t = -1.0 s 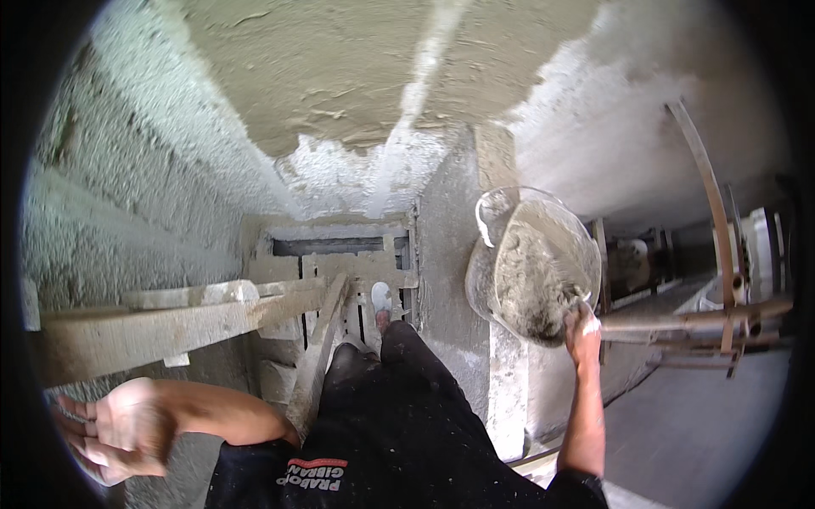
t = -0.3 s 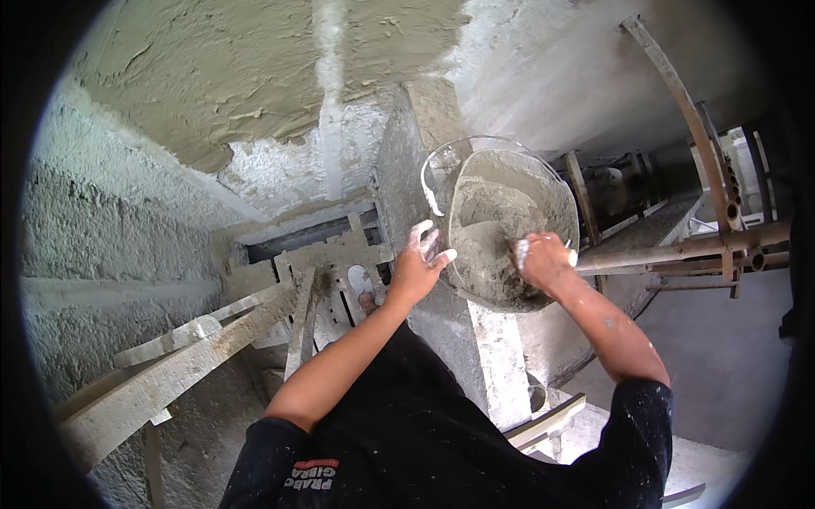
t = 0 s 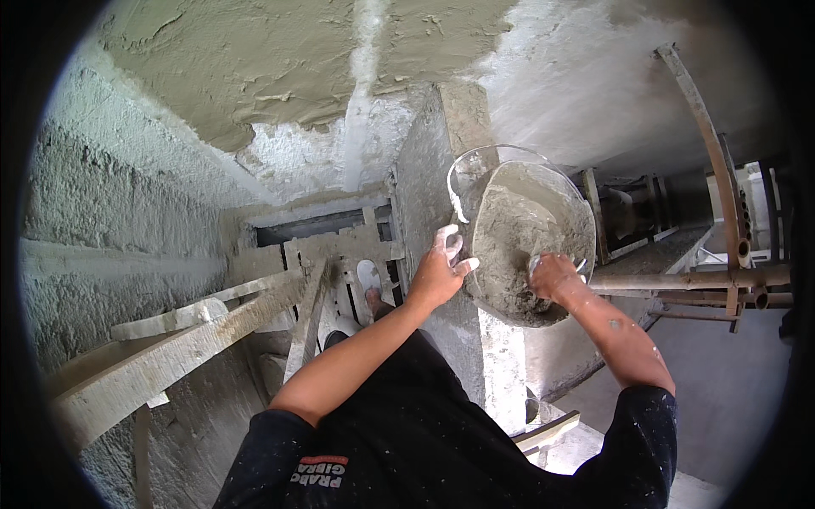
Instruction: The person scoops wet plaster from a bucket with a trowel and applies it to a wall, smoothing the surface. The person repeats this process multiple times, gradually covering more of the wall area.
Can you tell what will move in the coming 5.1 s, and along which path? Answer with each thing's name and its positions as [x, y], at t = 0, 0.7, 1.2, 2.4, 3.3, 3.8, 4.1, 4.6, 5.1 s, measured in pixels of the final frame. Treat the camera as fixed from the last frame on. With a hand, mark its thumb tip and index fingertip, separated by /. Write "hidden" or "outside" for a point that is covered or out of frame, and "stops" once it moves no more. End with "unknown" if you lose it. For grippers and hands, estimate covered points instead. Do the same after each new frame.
metal plastering trowel: [521, 262] [529, 248] [524, 271] [383, 123] [282, 88] [528, 201] [532, 227] [510, 277] [528, 234]
left hand: [474, 263]/[452, 230] [480, 258]/[455, 225] [472, 260]/[449, 227] [363, 291]/[353, 287] [370, 322]/[364, 324] [377, 252]/[368, 239] [462, 256]/[445, 222] [472, 267]/[459, 232] [399, 261]/[381, 241]
right hand: [539, 284]/[543, 280] [552, 267]/[561, 263] [517, 287]/[533, 278] [412, 160]/[433, 168] [313, 91]/[329, 92] [560, 247]/[568, 239] [545, 256]/[556, 255] [500, 281]/[509, 289] [539, 276]/[539, 284]

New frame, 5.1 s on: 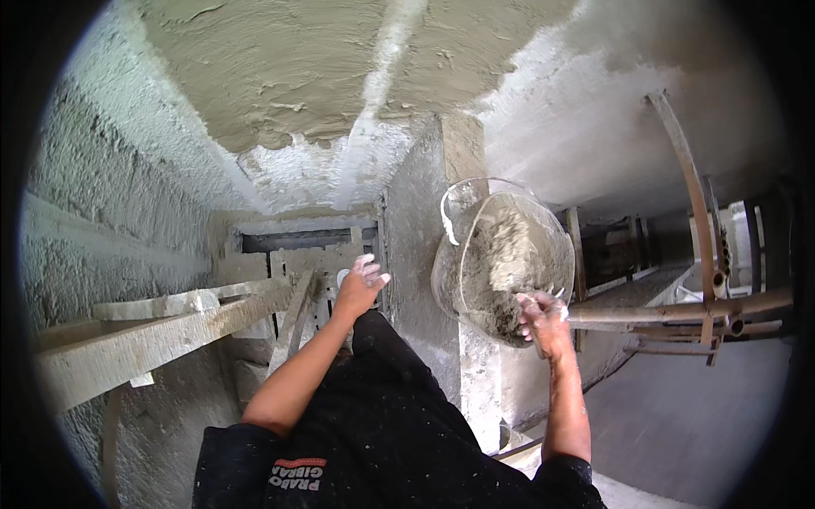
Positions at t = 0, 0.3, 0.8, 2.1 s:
metal plastering trowel: [512, 260] [464, 173] [304, 213] [523, 284]
left hand: [388, 277]/[371, 258] [351, 298]/[339, 293] [331, 326]/[324, 326] [333, 316]/[324, 314]
right hand: [520, 299]/[520, 307] [492, 219]/[509, 227] [334, 221]/[340, 212] [529, 325]/[533, 304]

